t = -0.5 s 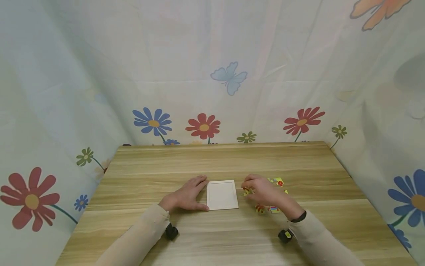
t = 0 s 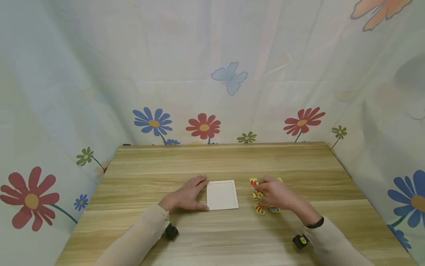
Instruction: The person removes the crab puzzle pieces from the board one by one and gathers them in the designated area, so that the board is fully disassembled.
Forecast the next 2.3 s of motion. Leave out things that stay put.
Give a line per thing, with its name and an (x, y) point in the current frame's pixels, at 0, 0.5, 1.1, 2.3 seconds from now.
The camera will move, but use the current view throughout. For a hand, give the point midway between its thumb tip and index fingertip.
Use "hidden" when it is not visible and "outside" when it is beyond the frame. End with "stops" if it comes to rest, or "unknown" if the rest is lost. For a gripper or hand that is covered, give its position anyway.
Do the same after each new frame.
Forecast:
yellow and red crab puzzle piece: (260, 194) (273, 198) (284, 206) hidden
right hand: (252, 193) (265, 197) (276, 202) unknown

